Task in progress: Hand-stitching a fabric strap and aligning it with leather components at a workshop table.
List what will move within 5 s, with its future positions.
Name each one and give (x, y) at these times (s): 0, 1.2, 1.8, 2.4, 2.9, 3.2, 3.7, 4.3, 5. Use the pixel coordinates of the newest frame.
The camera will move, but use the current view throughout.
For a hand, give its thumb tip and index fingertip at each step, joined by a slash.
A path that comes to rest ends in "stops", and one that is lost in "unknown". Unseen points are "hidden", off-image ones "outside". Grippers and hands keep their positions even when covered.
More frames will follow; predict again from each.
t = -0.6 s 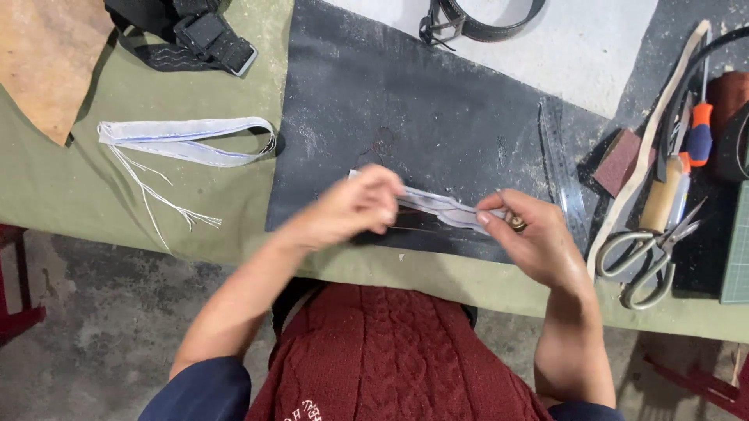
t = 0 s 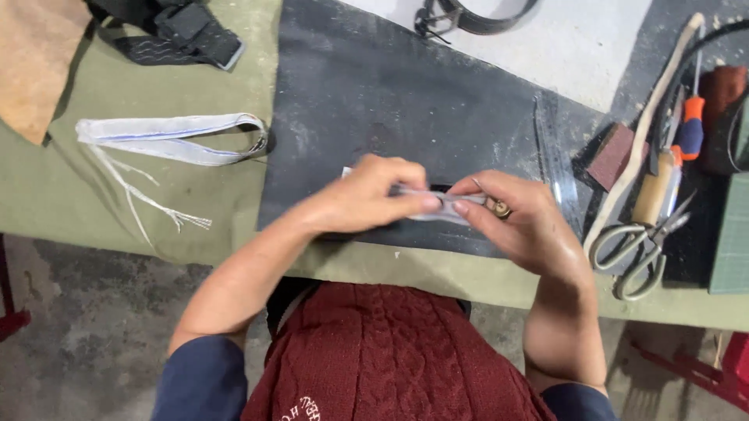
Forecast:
white fabric strap with blue markings: (442, 206) (428, 189) (430, 189) (445, 190) (442, 187) (441, 189) (447, 191) (447, 190) (452, 182)
small awl with brass fitting: (496, 207) hidden (482, 200) (485, 207) (469, 201) (469, 202) (461, 197) stops
left hand: (433, 208)/(426, 203) (420, 191)/(419, 183) (407, 202)/(407, 199) (437, 190)/(434, 189) (435, 191)/(438, 184) (433, 192)/(433, 187) (437, 188)/(448, 188) (435, 187)/(445, 190) (443, 184)/(445, 197)
right hand: (457, 204)/(448, 199) (476, 194)/(464, 177) (465, 199)/(463, 195) (472, 201)/(469, 201) (472, 205)/(467, 207) (471, 205)/(467, 209) (474, 205)/(459, 207) (474, 205)/(461, 207) (470, 197)/(457, 194)

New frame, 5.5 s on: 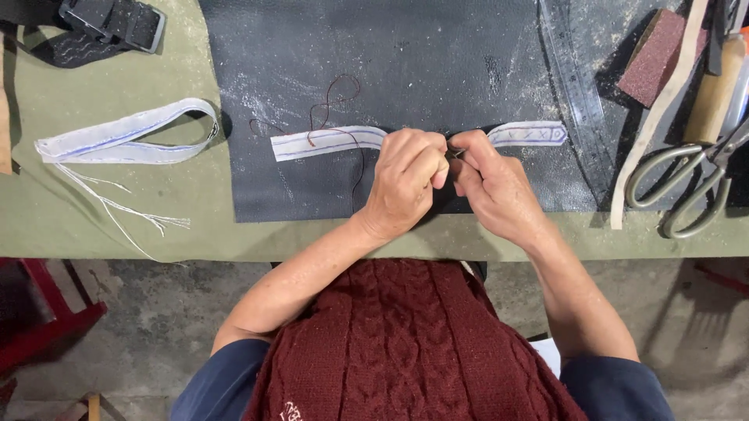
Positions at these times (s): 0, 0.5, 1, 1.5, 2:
white fabric strap with blue markings: (445, 145) (437, 156) (431, 170) (438, 158) (436, 174)
small awl with brass fitting: (459, 154) (460, 165) (468, 170) (474, 168) (483, 182)
left hand: (441, 153)/(432, 184) (432, 160)/(423, 194) (418, 148)/(426, 119) (432, 152)/(447, 152) (423, 156)/(427, 158)
right hand: (462, 162)/(447, 152) (452, 161)/(446, 163) (455, 168)/(450, 164) (468, 163)/(464, 167) (467, 169)/(460, 173)

